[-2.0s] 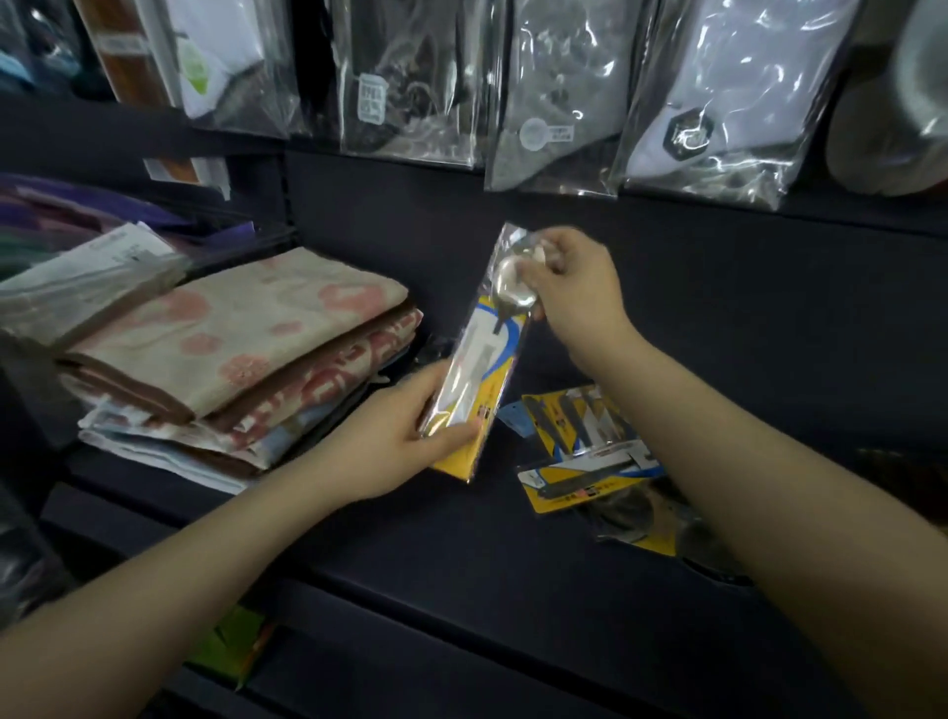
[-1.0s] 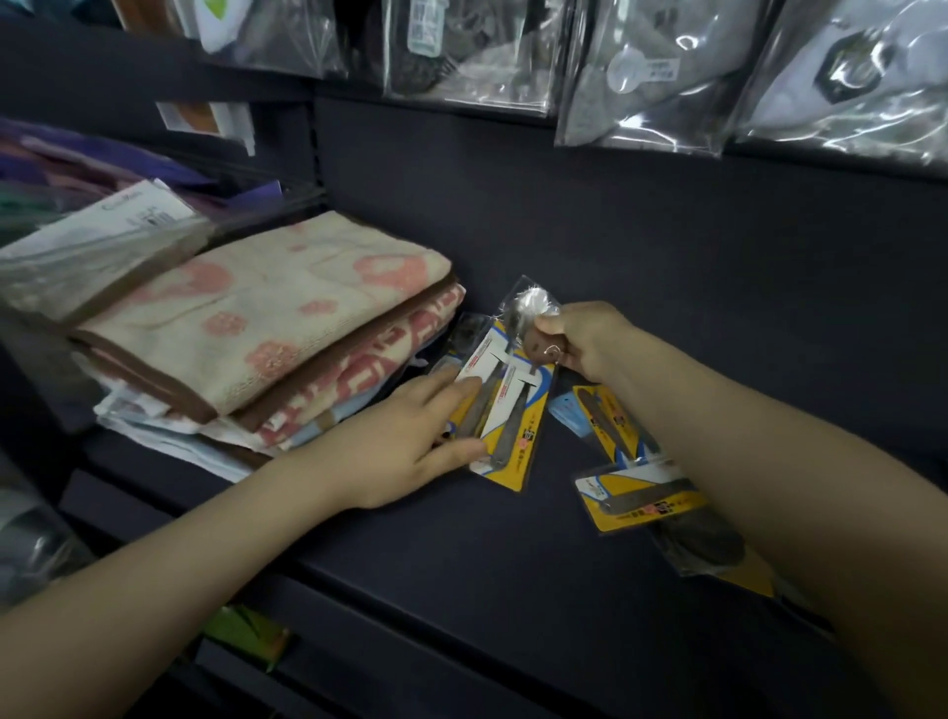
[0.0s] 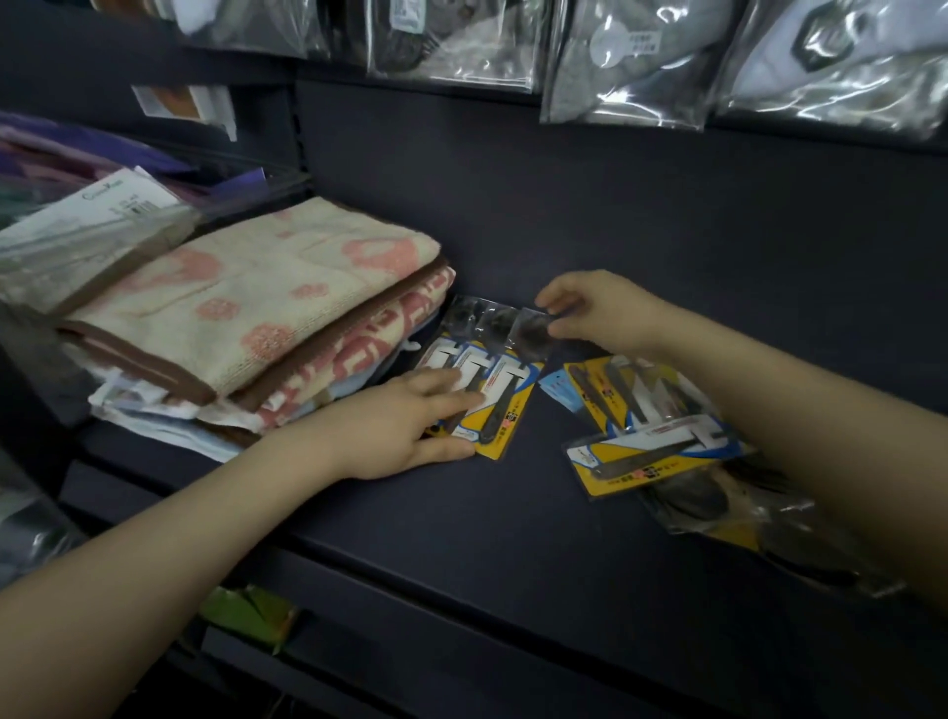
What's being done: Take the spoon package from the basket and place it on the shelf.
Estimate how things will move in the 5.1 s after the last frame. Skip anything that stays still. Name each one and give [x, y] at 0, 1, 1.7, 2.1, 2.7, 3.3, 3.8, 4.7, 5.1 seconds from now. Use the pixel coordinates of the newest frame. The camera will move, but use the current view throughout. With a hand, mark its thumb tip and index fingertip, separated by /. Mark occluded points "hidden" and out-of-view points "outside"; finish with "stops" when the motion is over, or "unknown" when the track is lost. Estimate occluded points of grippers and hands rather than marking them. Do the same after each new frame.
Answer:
small spoon in yellow package: [659, 452] [682, 300] [532, 394] [548, 409] [551, 392] stops
large spoon in yellow package: hidden hidden hidden hidden hidden hidden [686, 498] [788, 523] [847, 486]
left hand: [471, 447]/[491, 385] [565, 411]/[531, 409] [509, 506]/[512, 404] [487, 482]/[513, 399] [519, 463]/[536, 412] [517, 451]/[538, 409] [535, 466]/[544, 389] [602, 501]/[593, 456] [653, 464]/[635, 360]
right hand: [548, 325]/[539, 303] [580, 381]/[570, 378] [560, 327]/[561, 320] [568, 356]/[574, 352] [569, 339]/[582, 316] [594, 428]/[589, 375] [644, 398]/[609, 376] [642, 470]/[621, 421] [652, 334]/[677, 291]

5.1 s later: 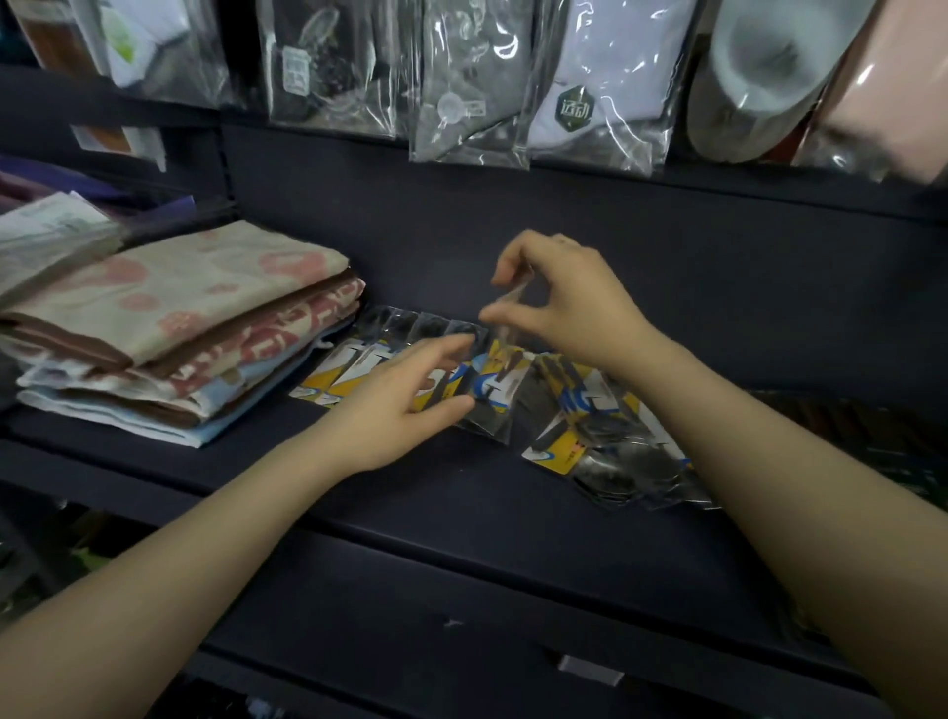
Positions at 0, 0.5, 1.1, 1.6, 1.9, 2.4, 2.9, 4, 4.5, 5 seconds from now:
large spoon in yellow package: [501, 356] [371, 347] [314, 390] [272, 389] [285, 387] [277, 395] stops
large spoon in yellow package: hidden [469, 382] [469, 382] [469, 382] [471, 396] [513, 401] [524, 302] [330, 422] [324, 423] [318, 415]
left hand: [475, 400]/[479, 334] [359, 354]/[357, 309] [301, 463]/[336, 419] [297, 455]/[325, 389] [301, 434]/[317, 405] [356, 439]/[374, 386] [450, 352]/[443, 305] [273, 481]/[319, 421] [288, 469]/[315, 422] [292, 456]/[333, 415]
right hand: [477, 309]/[495, 279] [384, 224]/[399, 240] [380, 349]/[374, 353] [466, 372]/[416, 375] [501, 416]/[446, 425] [502, 389]/[488, 399] [548, 220]/[541, 223] [390, 352]/[392, 356] [377, 411]/[368, 398] [379, 416]/[371, 396]

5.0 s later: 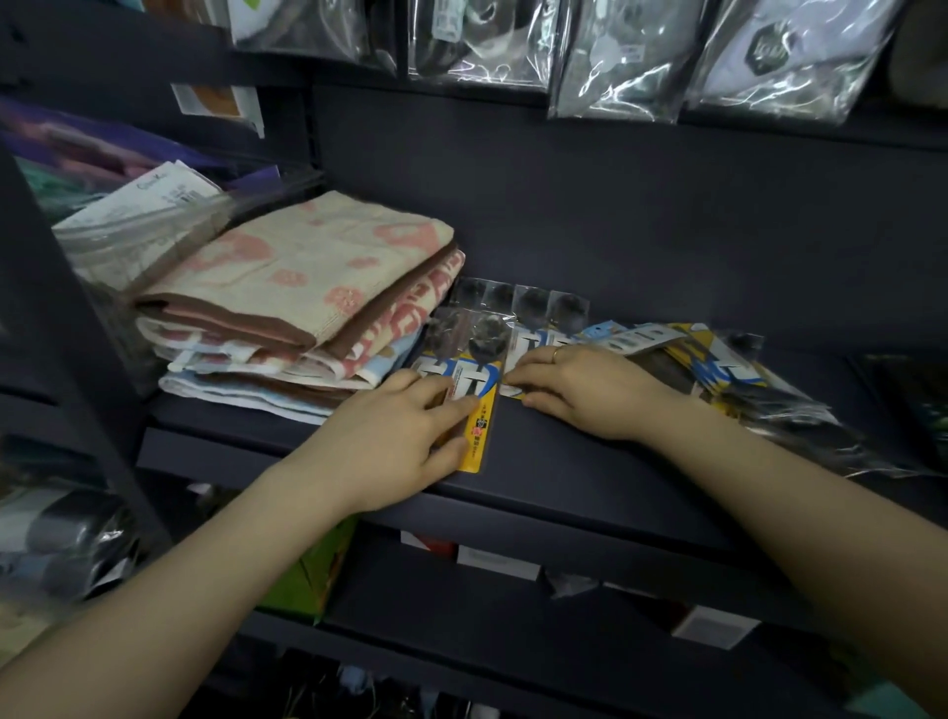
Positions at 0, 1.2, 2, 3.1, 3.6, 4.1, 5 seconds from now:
large spoon in yellow package: hidden [606, 352] [517, 394] [535, 378] stops
large spoon in yellow package: hidden hidden hidden [747, 368] [795, 341] [671, 397] [581, 418]
small spoon in yellow package: hidden hidden hidden hidden hidden [699, 379] [621, 383]
left hand: [468, 436]/[476, 393] [610, 358]/[619, 337] [529, 441]/[514, 402] [763, 363]/[730, 371] [786, 364]/[761, 308] [656, 400]/[655, 382] [592, 444]/[573, 428]
right hand: [518, 393]/[499, 372] [595, 255]/[603, 232] [522, 323]/[525, 317] [772, 388]/[809, 400] [908, 252]/[881, 276] [756, 384]/[778, 386] [647, 284]/[657, 297]

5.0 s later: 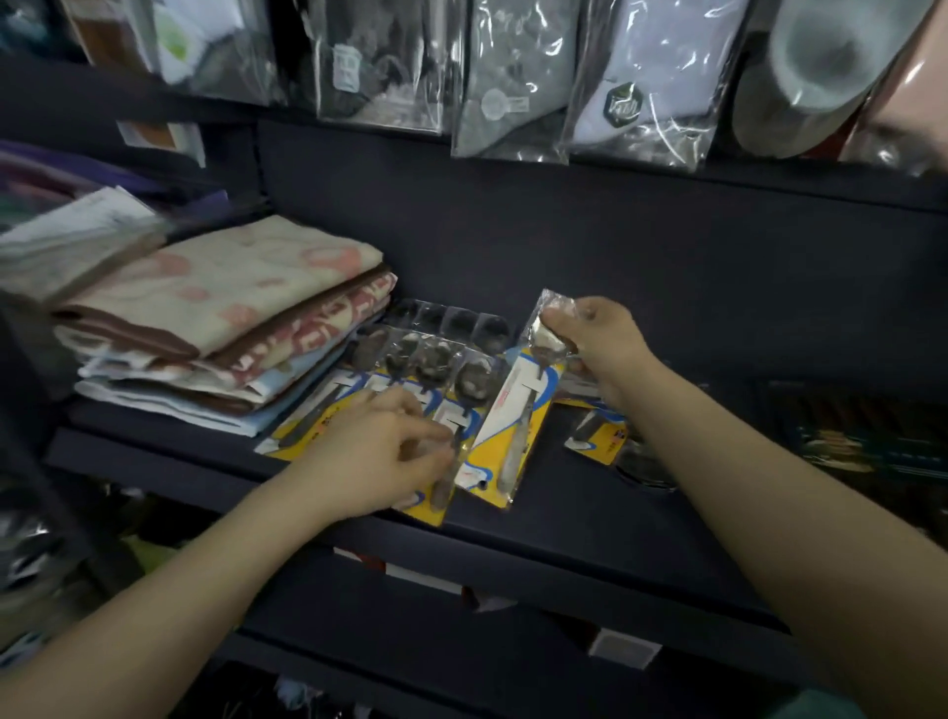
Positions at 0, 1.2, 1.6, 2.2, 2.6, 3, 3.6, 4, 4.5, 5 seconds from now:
small spoon in yellow package: [518, 400] [512, 444] [530, 375] [477, 364] [540, 350] [529, 362] [514, 379] [529, 347] stops
large spoon in yellow package: hidden hidden hidden hidden hidden hidden hidden [636, 386] [643, 387] [596, 397]
left hand: [453, 453]/[461, 441] [445, 456]/[475, 403] [522, 390]/[515, 366] [475, 371]/[479, 366] [549, 358]/[545, 356] [486, 429]/[493, 384] [490, 436]/[506, 392] [548, 416]/[546, 385] [625, 424]/[587, 399] [601, 373]/[592, 376]
right hand: [543, 309]/[552, 321] [545, 352]/[528, 353] [593, 288]/[592, 290] [555, 367]/[582, 359] [540, 316]/[539, 312] unknown

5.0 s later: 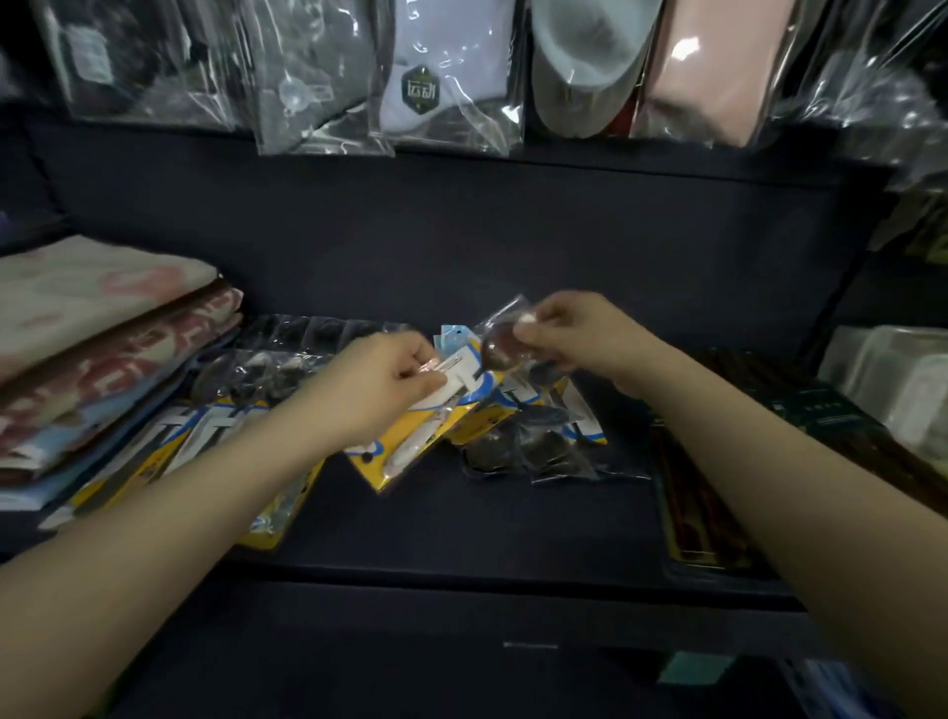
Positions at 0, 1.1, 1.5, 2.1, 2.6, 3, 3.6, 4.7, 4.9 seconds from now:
large spoon in yellow package: [289, 497] [289, 497] [289, 497] [289, 497] [267, 454] [272, 469] stops
large spoon in yellow package: [444, 397] [345, 456] [355, 459] [350, 462] [350, 462] [350, 462] [324, 438] [326, 463] [326, 463]
left hand: [446, 373]/[438, 377] [295, 535]/[346, 446] [255, 527]/[312, 438] [220, 480]/[278, 393] [190, 476]/[265, 409] [190, 455]/[265, 395] [247, 479]/[322, 426] [433, 384]/[440, 368] [435, 347]/[442, 342]
right hand: [512, 330]/[526, 341] [406, 368]/[402, 362] [363, 373]/[363, 365] [356, 346]/[365, 340] [332, 354]/[328, 353] [337, 350]/[341, 330] [370, 353]/[360, 359] [497, 422]/[455, 383] [488, 423]/[464, 397]

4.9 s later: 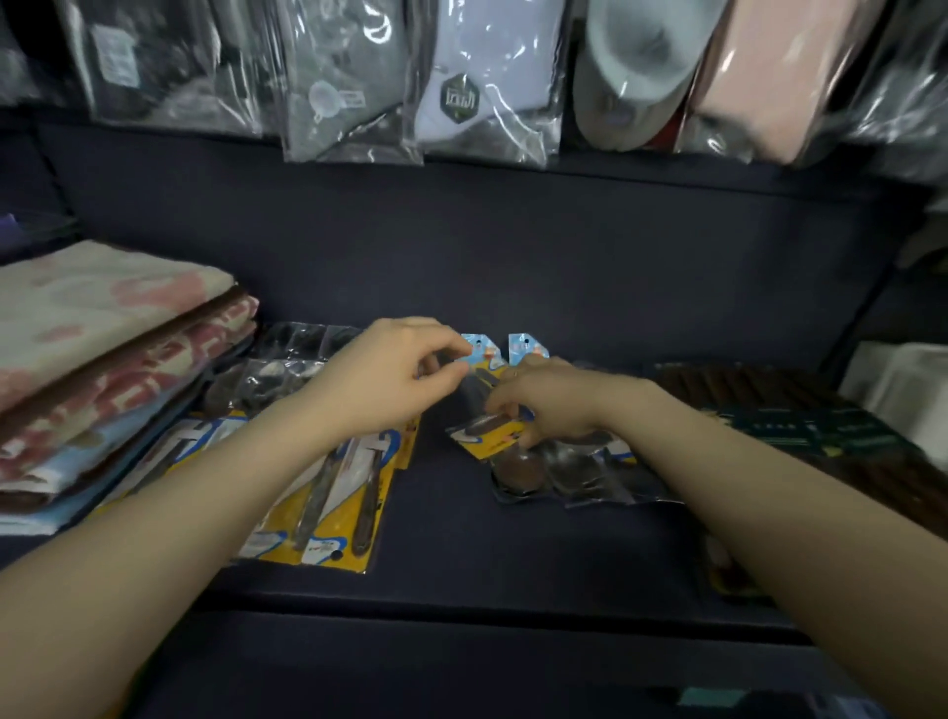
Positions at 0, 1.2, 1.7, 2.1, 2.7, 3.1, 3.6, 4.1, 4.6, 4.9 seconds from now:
small spoon in yellow package: [496, 388] [521, 333] [393, 376] [450, 376] [433, 394] [425, 389] [422, 355] stops
large spoon in yellow package: [501, 430] [501, 430] [501, 430] [501, 430] [501, 430] [532, 404] [550, 373] [424, 450] [401, 485] [404, 487]
left hand: [468, 364]/[472, 358] [488, 363]/[488, 297] [400, 358]/[402, 337] [449, 363]/[456, 327] [420, 450]/[447, 410] [446, 453]/[448, 425] [504, 392]/[505, 366] [414, 537]/[430, 479] [387, 596]/[404, 510] [385, 583]/[410, 501]
right hand: [513, 439]/[487, 411] [543, 334]/[523, 323] [467, 386]/[463, 387] [473, 308]/[466, 312] [453, 353]/[461, 348] [535, 365]/[537, 356] [604, 333]/[607, 329] [444, 343]/[447, 345] [431, 392]/[425, 379] [432, 396]/[441, 386]

